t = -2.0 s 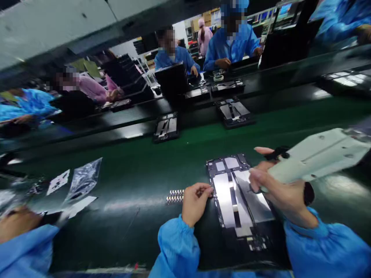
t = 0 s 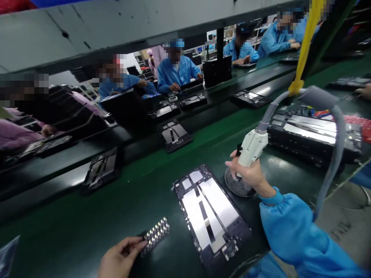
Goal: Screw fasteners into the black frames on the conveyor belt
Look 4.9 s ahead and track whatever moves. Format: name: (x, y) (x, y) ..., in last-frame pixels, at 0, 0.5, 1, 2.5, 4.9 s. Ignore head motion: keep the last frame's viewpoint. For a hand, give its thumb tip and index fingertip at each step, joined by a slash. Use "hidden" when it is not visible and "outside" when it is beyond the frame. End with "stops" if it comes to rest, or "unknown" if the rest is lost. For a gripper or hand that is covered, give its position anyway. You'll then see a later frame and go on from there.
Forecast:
white electric screwdriver: (252, 148) (233, 150) (242, 149) (179, 172) (191, 180)
right hand: (225, 162)/(231, 157) (217, 162)/(220, 157) (218, 160)/(220, 153) (162, 195)/(163, 182) (190, 191)/(187, 180)

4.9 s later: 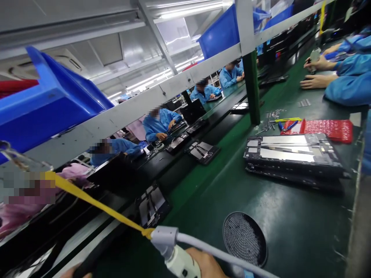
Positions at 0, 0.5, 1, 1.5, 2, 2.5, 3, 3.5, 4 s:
white electric screwdriver: (183, 264) (206, 230) (223, 190) (232, 199) (223, 206) (222, 213) (203, 256) outside outside
right hand: outside/(177, 267) (192, 253)/(192, 240) (207, 209)/(213, 202) (213, 221)/(214, 204) (207, 229)/(209, 213) (207, 231)/(209, 216) outside/(175, 261) outside outside

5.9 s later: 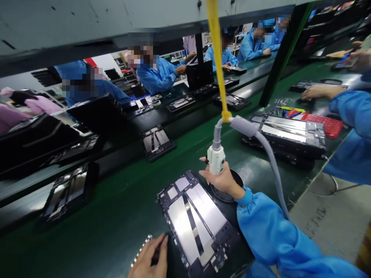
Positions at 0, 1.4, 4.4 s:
white electric screwdriver: (216, 160) (159, 189) (236, 152)
black frame with silver panels: (157, 142) (157, 142) (188, 228)
left hand: (166, 238)/(165, 235) (139, 248)/(145, 235) (221, 256)/(214, 234)
right hand: (200, 171)/(201, 162) (140, 214)/(143, 203) (213, 165)/(218, 159)

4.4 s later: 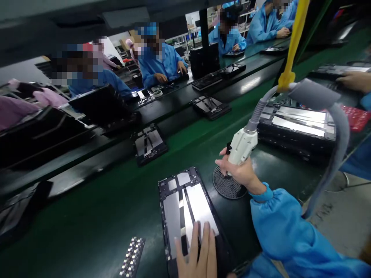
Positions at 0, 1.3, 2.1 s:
white electric screwdriver: (242, 147) (242, 152) (161, 185)
black frame with silver panels: (190, 220) (202, 216) (202, 216)
left hand: (222, 250)/(216, 229) (166, 226)/(165, 224) (175, 208)/(167, 208)
right hand: (216, 160)/(221, 155) (206, 165)/(210, 152) (138, 214)/(139, 190)

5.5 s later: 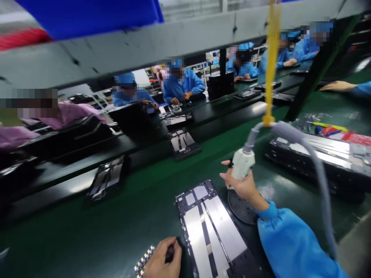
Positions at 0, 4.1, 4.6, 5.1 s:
white electric screwdriver: (242, 164) (245, 164) (240, 167) (222, 176)
black frame with silver panels: (183, 143) hidden hidden (195, 266)
right hand: (221, 173)/(223, 165) (224, 176)/(229, 171) (220, 176)/(223, 171) unknown

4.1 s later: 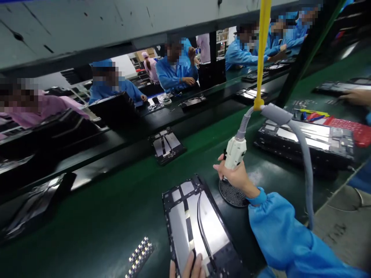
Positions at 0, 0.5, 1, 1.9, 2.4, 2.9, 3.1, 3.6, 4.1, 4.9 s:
white electric screwdriver: (235, 153) (229, 156) (212, 166) (168, 191) (172, 189) (171, 194) (183, 192) (184, 192) (178, 188) (178, 200)

